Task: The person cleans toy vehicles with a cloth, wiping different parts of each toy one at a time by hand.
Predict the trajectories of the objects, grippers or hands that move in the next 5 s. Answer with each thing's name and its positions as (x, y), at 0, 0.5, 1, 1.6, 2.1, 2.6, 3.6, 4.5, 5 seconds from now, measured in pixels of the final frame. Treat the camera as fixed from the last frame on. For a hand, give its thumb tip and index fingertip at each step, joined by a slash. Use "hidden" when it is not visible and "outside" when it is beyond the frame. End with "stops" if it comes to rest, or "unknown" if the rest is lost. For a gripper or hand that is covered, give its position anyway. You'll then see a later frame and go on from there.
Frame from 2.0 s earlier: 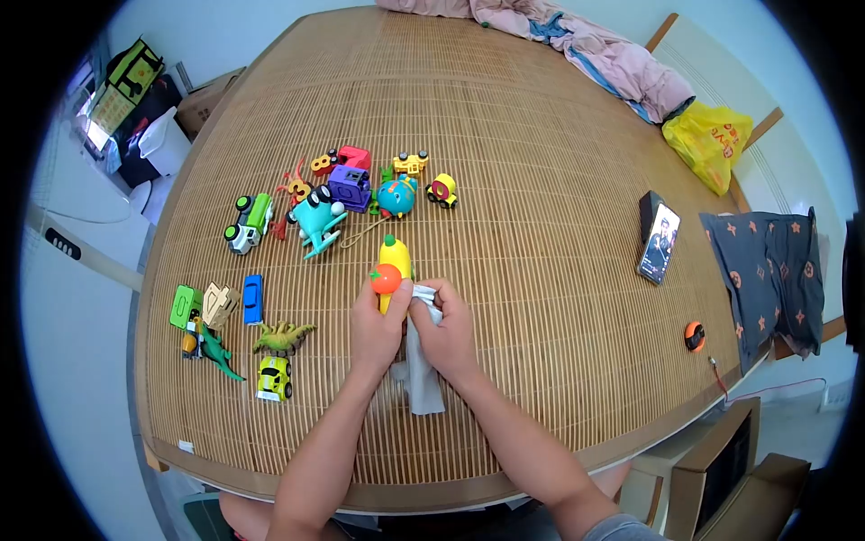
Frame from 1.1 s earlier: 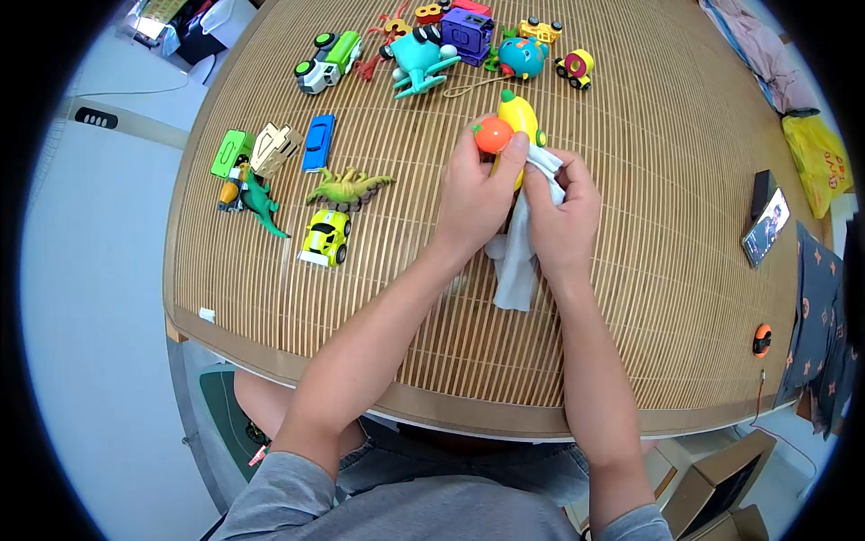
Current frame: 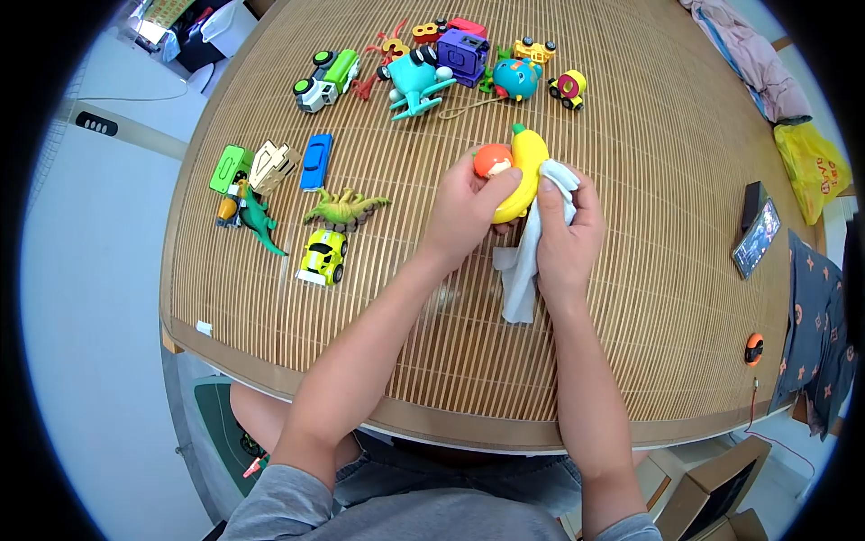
yellow banana toy car with orange figure: (523, 173) (533, 213) (531, 196) (527, 191) (543, 213) (540, 210) (521, 208) stops
white wiping cloth: (531, 241) (558, 241) (552, 241) (553, 232) (571, 226) (568, 230) (558, 234) (556, 215) (553, 235)
left hand: (515, 175)/(510, 163) (526, 202)/(535, 182) (544, 225)/(513, 140) (539, 202)/(539, 174) (551, 251)/(554, 188) (551, 255)/(549, 185) (545, 210)/(538, 178) (536, 192)/(535, 170) (541, 204)/(535, 180)
right hand: (548, 180)/(549, 168) (577, 180)/(568, 161) (567, 176)/(562, 158) (568, 180)/(553, 157) (593, 169)/(577, 165) (591, 171)/(580, 167) (576, 168)/(558, 168) (583, 175)/(559, 156) (563, 175)/(555, 165)

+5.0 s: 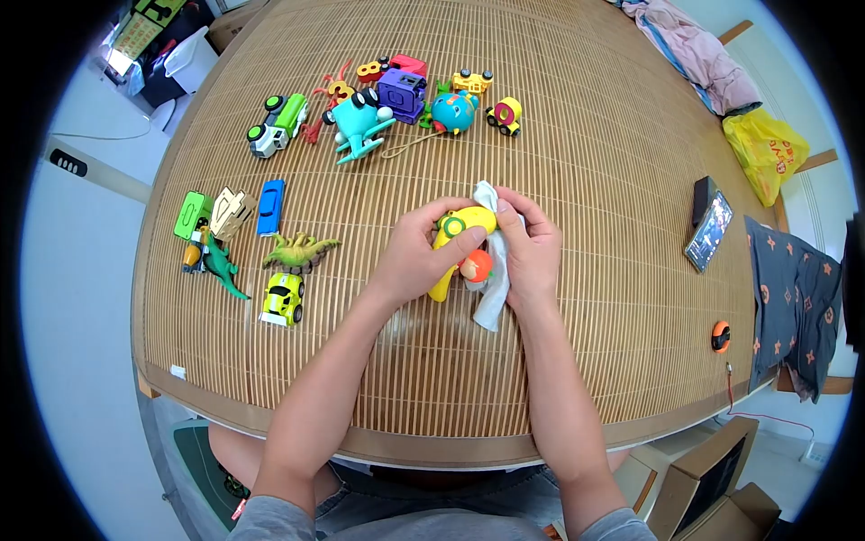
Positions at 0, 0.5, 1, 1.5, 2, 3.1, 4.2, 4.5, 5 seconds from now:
yellow banana toy car with orange figure: (457, 238) (451, 249) (447, 248) (350, 196) (264, 177) (287, 160) stops
teal toy airplane: (358, 126) (358, 126) (358, 126) (358, 126) (358, 126) (405, 188) (432, 199) (421, 191) (422, 191)
white wiping cloth: (495, 260) (489, 238) (483, 244) (492, 257) (484, 261) (481, 259) (480, 263) (458, 254) (463, 247)
left hand: (478, 232)/(473, 209) (457, 204)/(469, 205) (449, 200)/(466, 204) (328, 186)/(299, 170) (330, 180)/(238, 190) (393, 179)/(379, 179) (459, 216)/(437, 170) (447, 198)/(425, 167) (457, 209)/(422, 164)
right hand: (499, 202)/(491, 193) (475, 221)/(481, 205) (460, 230)/(470, 217) (502, 206)/(505, 198) (481, 210)/(485, 203) (480, 210)/(482, 202) (472, 210)/(469, 193) (468, 227)/(462, 180) (443, 260)/(463, 175)

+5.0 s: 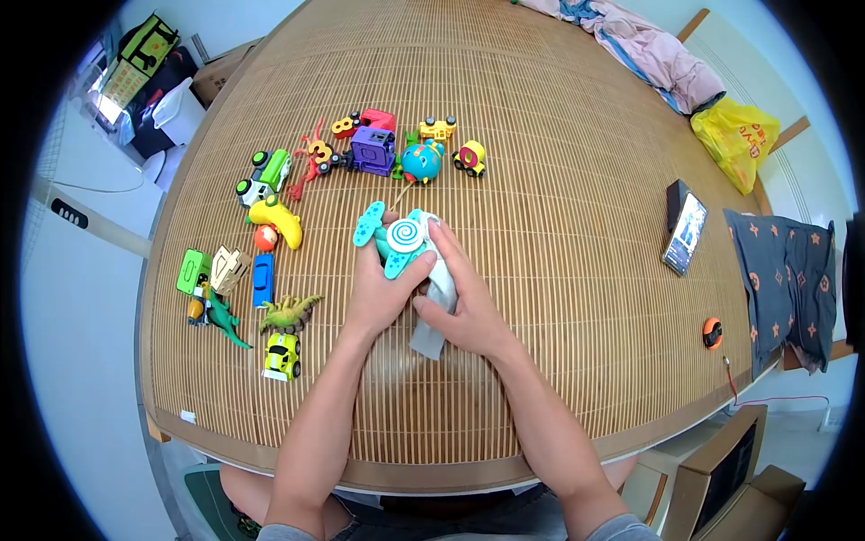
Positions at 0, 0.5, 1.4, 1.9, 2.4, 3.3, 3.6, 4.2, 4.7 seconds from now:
teal toy airplane: (399, 241) (412, 244) (427, 247) (414, 245) (436, 250) (432, 237) (437, 240) (421, 241) (422, 237)
white wiping cloth: (438, 289) (443, 290) (455, 287) (446, 277) (468, 269) (454, 282) (463, 285) (444, 294) (441, 290)
left hand: (429, 255)/(395, 216) (430, 270)/(407, 220) (452, 294)/(426, 220) (440, 268)/(413, 220) (432, 264)/(440, 242) (440, 255)/(415, 216) (444, 267)/(420, 226) (444, 266)/(411, 229) (429, 257)/(409, 228)
right hand: (422, 303)/(431, 225) (436, 267)/(440, 238) (455, 252)/(448, 228) (468, 248)/(450, 217) (482, 235)/(461, 222) (470, 240)/(460, 217) (481, 236)/(463, 224) (449, 262)/(446, 239) (446, 266)/(446, 238)

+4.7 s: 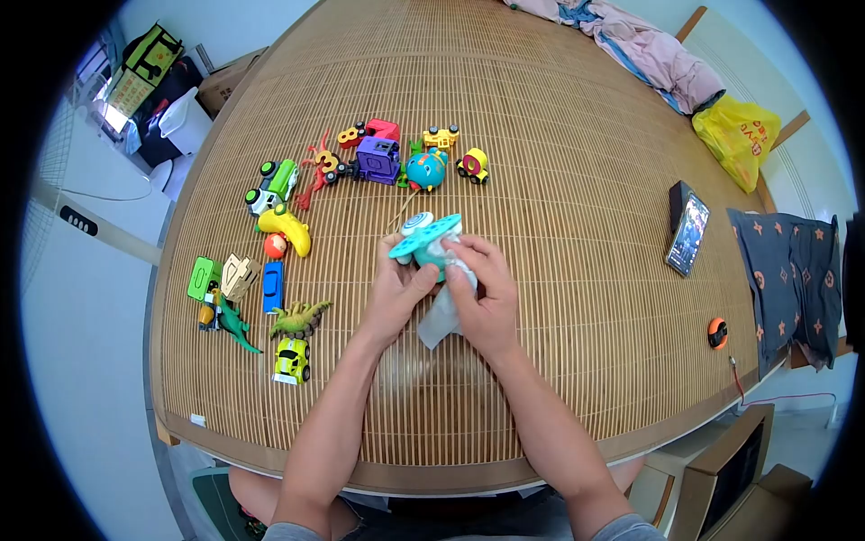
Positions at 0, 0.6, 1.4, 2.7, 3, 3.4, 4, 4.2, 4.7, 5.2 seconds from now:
teal toy airplane: (427, 243) (432, 241) (437, 252) (424, 252) (417, 252) (417, 254) (440, 229) (433, 232) (429, 236) (425, 236)
white wiping cloth: (446, 295) (448, 303) (453, 306) (463, 296) (463, 295) (459, 299) (464, 293) (462, 297) (465, 299) (453, 300)
left hand: (434, 263)/(414, 235) (440, 264)/(410, 220) (449, 281)/(427, 234) (436, 271)/(402, 223) (431, 267)/(393, 219) (433, 270)/(400, 218) (441, 267)/(433, 254) (452, 275)/(448, 265) (451, 275)/(450, 269) (444, 275)/(441, 272)
right hand: (450, 271)/(450, 244) (458, 260)/(464, 233) (461, 262)/(464, 240) (456, 263)/(468, 232) (454, 263)/(461, 233) (459, 256)/(459, 241) (480, 246)/(474, 243) (474, 248)/(469, 244) (472, 248)/(465, 245) (455, 259)/(460, 251)

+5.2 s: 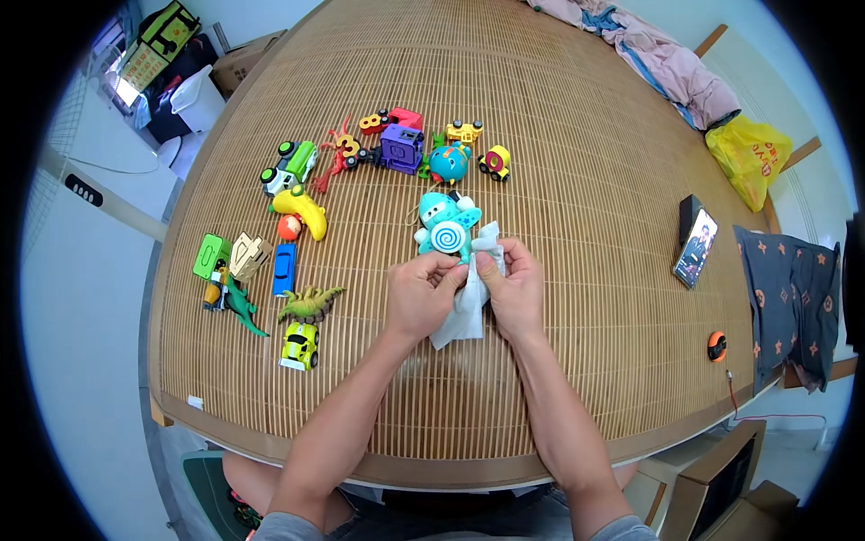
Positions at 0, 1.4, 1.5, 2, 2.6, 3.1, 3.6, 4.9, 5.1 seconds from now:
teal toy airplane: (446, 229) (451, 236) (449, 237) (444, 248) (456, 256) (435, 238) (461, 254) (468, 265) (457, 261)
white wiping cloth: (470, 295) (481, 287) (474, 297) (483, 285) (469, 293) (455, 268) (493, 273) (497, 290) (487, 275)
left hand: (463, 269)/(459, 266) (446, 243)/(420, 219) (457, 247)/(422, 218) (447, 248)/(423, 221) (477, 278)/(447, 225) (442, 245)/(425, 209) (485, 284)/(444, 207) (484, 304)/(463, 222) (473, 288)/(444, 211)
right hand: (476, 254)/(481, 247) (494, 236)/(476, 234) (492, 239)/(476, 240) (514, 236)/(494, 240) (489, 257)/(471, 227) (465, 267)/(464, 223) (502, 243)/(485, 223) (499, 244)/(482, 223) (485, 254)/(471, 225)

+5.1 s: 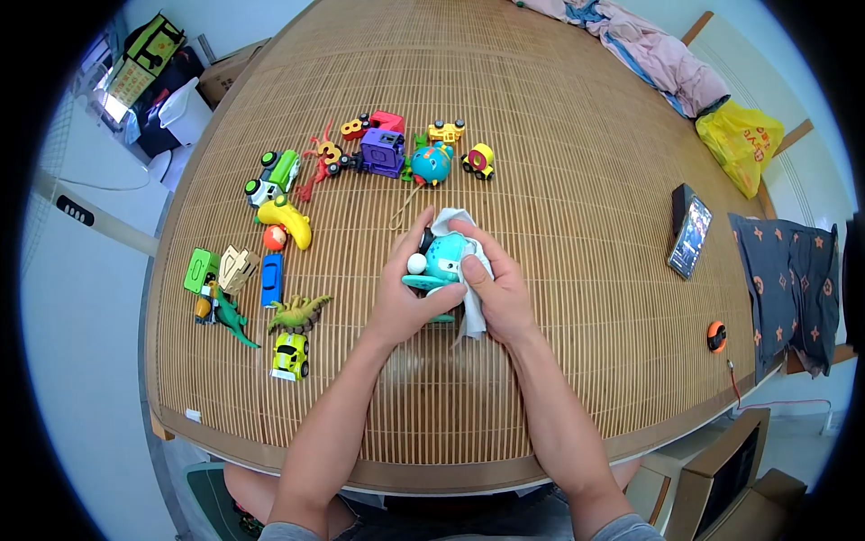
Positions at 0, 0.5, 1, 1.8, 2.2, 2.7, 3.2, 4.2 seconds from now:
teal toy airplane: (441, 264) (453, 260) (442, 252) (435, 253) (440, 257) (446, 260) (443, 258) (428, 249)
white wiping cloth: (472, 277) (482, 284) (465, 279) (463, 263) (469, 266) (474, 262) (470, 272) (467, 255)
left hand: (458, 291)/(426, 214) (468, 286)/(438, 220) (442, 258)/(421, 218) (456, 277)/(429, 224) (460, 283)/(435, 226) (462, 293)/(442, 230) (465, 292)/(438, 231) (443, 264)/(424, 226)
right hand: (468, 256)/(453, 227) (488, 239)/(475, 233) (466, 251)/(464, 221) (459, 260)/(469, 215) (460, 259)/(467, 220) (453, 264)/(469, 223) (474, 246)/(467, 227) (456, 265)/(459, 219)

